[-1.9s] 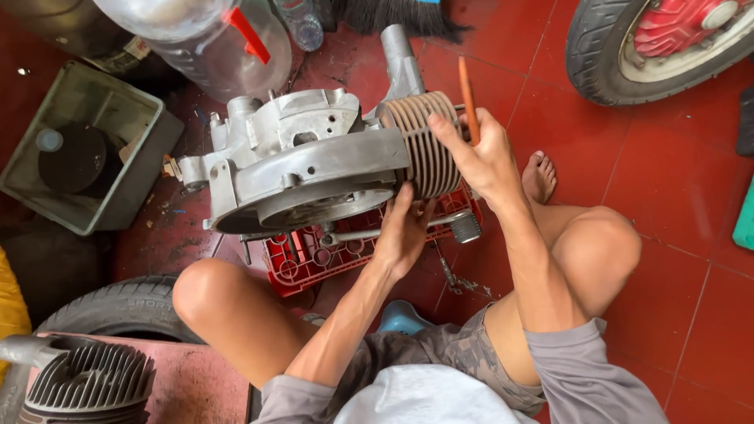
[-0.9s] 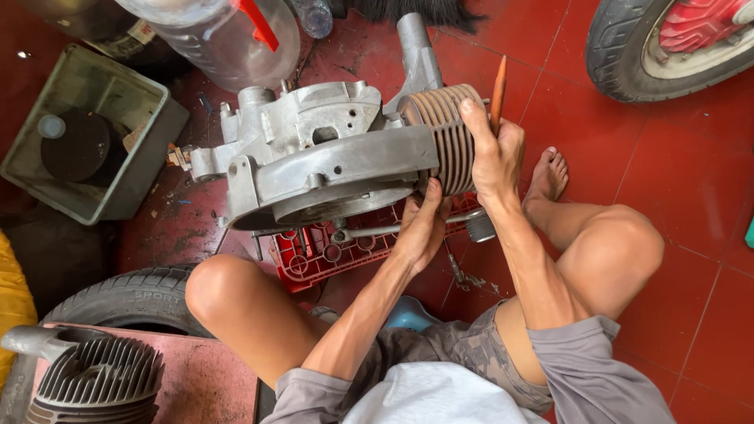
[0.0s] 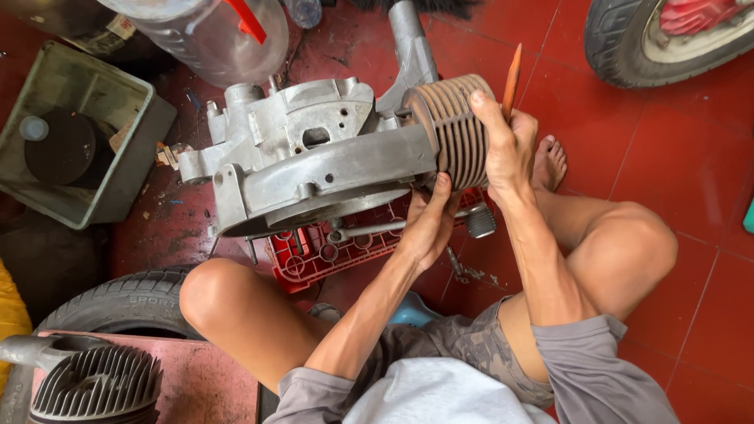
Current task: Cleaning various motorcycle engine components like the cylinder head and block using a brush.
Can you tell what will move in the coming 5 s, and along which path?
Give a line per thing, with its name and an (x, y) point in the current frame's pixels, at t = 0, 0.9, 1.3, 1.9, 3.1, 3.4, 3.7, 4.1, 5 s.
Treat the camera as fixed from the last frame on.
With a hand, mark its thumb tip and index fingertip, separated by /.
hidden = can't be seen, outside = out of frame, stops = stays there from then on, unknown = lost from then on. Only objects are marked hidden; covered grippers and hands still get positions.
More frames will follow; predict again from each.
orange-handled paintbrush: (509, 97) (522, 96) (517, 100) (543, 112) (579, 106) (579, 101) (591, 106) (638, 114) (654, 203)
rusty finned cylinder block: (452, 133) (463, 132) (464, 132) (474, 129) (494, 125) (497, 124) (504, 126) (546, 128) (530, 232)
left hand: (446, 163)/(439, 158) (458, 168)/(451, 162) (429, 170)/(443, 165) (446, 165)/(454, 159) (473, 154)/(474, 159) (482, 152)/(476, 157) (486, 152)/(484, 156) (517, 162)/(518, 161) (435, 266)/(453, 205)
right hand: (470, 99)/(480, 139) (483, 96)/(493, 134) (489, 102)/(503, 141) (501, 103)/(500, 128) (536, 94)/(546, 116) (537, 95)/(542, 116) (552, 91)/(566, 112) (600, 94)/(614, 119) (600, 214)/(570, 190)

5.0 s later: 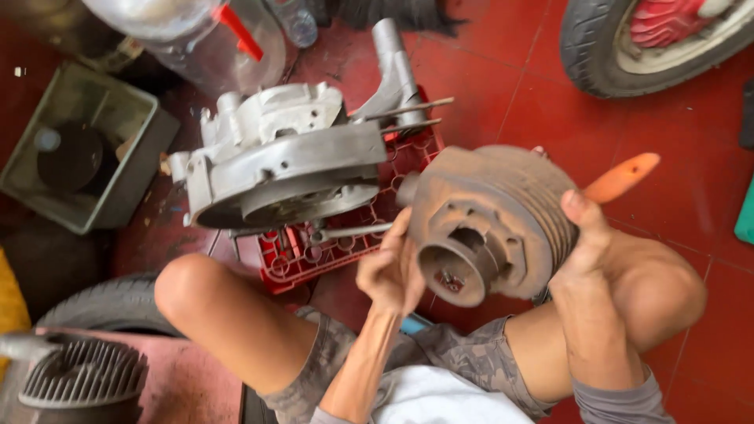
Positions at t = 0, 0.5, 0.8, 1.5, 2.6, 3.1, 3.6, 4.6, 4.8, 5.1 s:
orange-handled paintbrush: (601, 191) (429, 267) (418, 263) (412, 243) (457, 228) (462, 247) (438, 272) (400, 231) (391, 235) (395, 229)
rusty finned cylinder block: (489, 221) (371, 304) (351, 296) (358, 275) (371, 284) (395, 286) (389, 275) (386, 265) (374, 273) (367, 269)
left hand: (399, 254)/(420, 198) (305, 278)/(331, 268) (284, 273)/(301, 286) (330, 287)/(305, 286) (333, 284)/(337, 275) (364, 279)/(357, 267) (369, 287)/(358, 252) (354, 292)/(369, 266) (330, 297)/(356, 273) (311, 289)/(355, 262)
right hand: (550, 202)/(528, 182) (404, 281)/(411, 287) (378, 256)/(399, 258) (389, 241)/(381, 250) (428, 218)/(427, 225) (423, 264)/(426, 236) (428, 290)/(422, 234) (389, 258)/(408, 252) (380, 262)/(393, 255) (384, 259)/(374, 227)

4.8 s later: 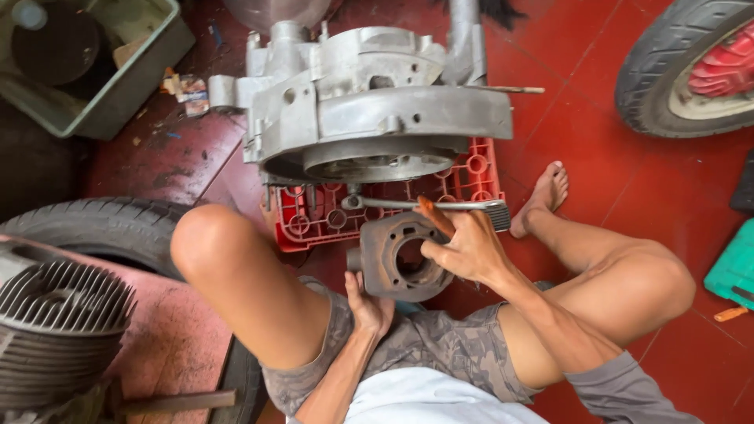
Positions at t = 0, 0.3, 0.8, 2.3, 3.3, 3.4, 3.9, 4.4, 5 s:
orange-handled paintbrush: (442, 223) (440, 217) (433, 213) (497, 263) (495, 288) (480, 293) (403, 341) (454, 312) (430, 255)
left hand: (346, 270)/(373, 250) (338, 259)/(382, 240) (335, 249)/(386, 233) (339, 257)/(382, 239) (338, 256)/(383, 240) (336, 254)/(382, 238) (334, 258)/(373, 248) stops
right hand: (424, 248)/(439, 243) (423, 244)/(417, 209) (426, 222)/(426, 215) (488, 239)/(473, 248) (494, 260)/(471, 275) (485, 273)/(464, 289) (387, 323)/(383, 319) (480, 307)/(438, 278) (417, 271)/(419, 233)

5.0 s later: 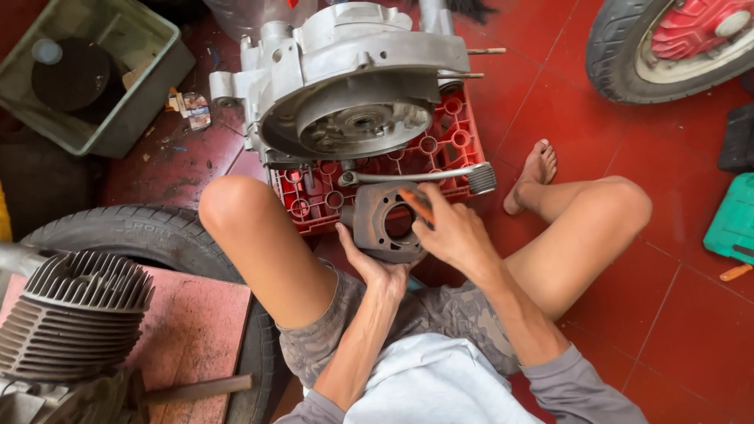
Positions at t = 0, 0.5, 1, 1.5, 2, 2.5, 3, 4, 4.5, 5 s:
orange-handled paintbrush: (422, 212) (428, 222) (546, 178) (575, 83) (527, 89) (504, 81) (490, 90) (536, 107) (542, 75) (535, 67)
rusty finned cylinder block: (392, 220) (402, 228) (496, 176) (525, 104) (502, 108) (479, 113) (467, 121) (463, 122) (464, 114) (464, 107)
left hand: (332, 216)/(371, 216) (358, 217)/(386, 226) (467, 157)/(460, 168) (475, 143)/(484, 141) (449, 182)/(438, 152) (456, 177)/(437, 143) (458, 151)/(407, 151) (458, 170)/(449, 165) (450, 143)/(441, 178) (457, 142)/(451, 168)
right hand: (410, 227)/(410, 194) (428, 232)/(416, 210) (531, 184)/(530, 162) (563, 94)/(570, 96) (528, 102)/(528, 108) (497, 100)/(491, 99) (482, 101)/(483, 103) (544, 75)/(522, 101) (548, 53)/(528, 66) (549, 49)/(530, 55)

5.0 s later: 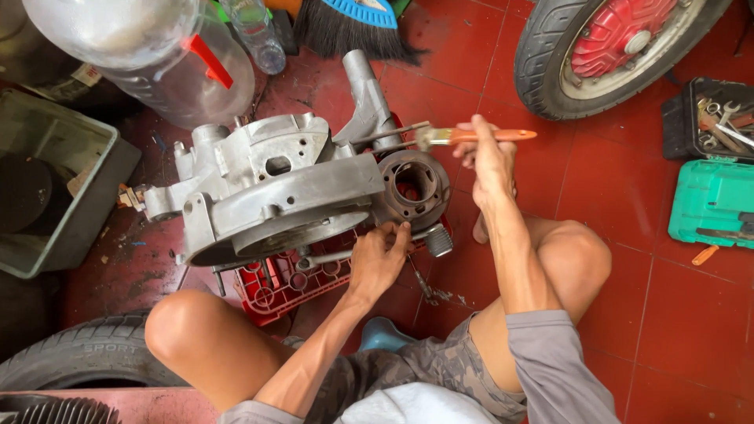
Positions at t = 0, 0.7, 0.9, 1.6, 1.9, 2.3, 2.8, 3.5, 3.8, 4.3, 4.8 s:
orange-handled paintbrush: (469, 135) (483, 142) (468, 156) (485, 210) (492, 203) (437, 223) (428, 236) (457, 261) (406, 284) (408, 228) (387, 271)
left hand: (408, 226)/(410, 249) (407, 235)/(406, 237) (408, 235)/(405, 236) (414, 243)/(414, 215) (413, 241)/(415, 223) (381, 239)/(401, 246) (356, 238)/(376, 235) (372, 244)/(378, 233) (367, 240)/(376, 232) (359, 235)/(355, 228) (361, 230)/(367, 232)
right hand: (477, 119)/(462, 124) (493, 122)/(470, 132) (478, 126)/(464, 147) (504, 181)/(484, 189) (497, 180)/(477, 195) (448, 198)/(434, 212) (444, 225)/(426, 229) (471, 261)/(462, 255) (420, 278)/(413, 274) (408, 216)/(398, 218) (375, 243)/(369, 236)

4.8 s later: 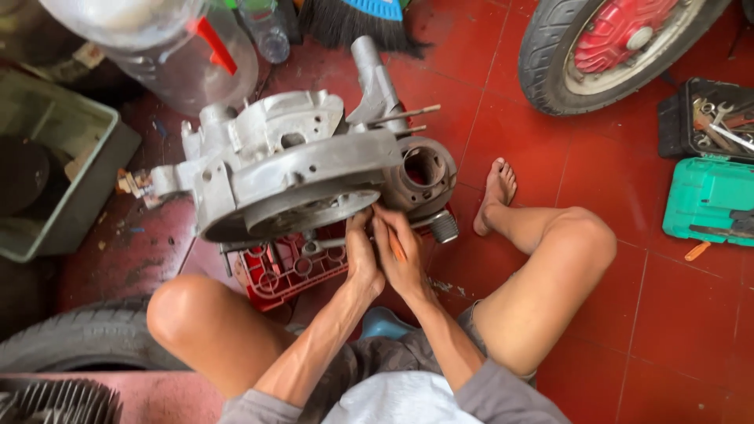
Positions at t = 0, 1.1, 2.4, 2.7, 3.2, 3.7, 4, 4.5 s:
orange-handled paintbrush: (396, 246) (404, 235) (427, 172) (413, 147) (402, 138) (411, 154) (412, 151) (419, 152)
left hand: (368, 208)/(373, 211) (377, 202)/(359, 208) (389, 204)/(359, 216) (444, 249)/(423, 212) (422, 217)/(399, 178) (421, 239)/(402, 188) stops
right hand: (385, 218)/(379, 212) (392, 227)/(390, 227) (408, 161)/(403, 174) (393, 148)/(405, 156) (384, 149)/(396, 152) (393, 153)/(391, 151) (404, 147)/(398, 161) (399, 149)/(407, 152)

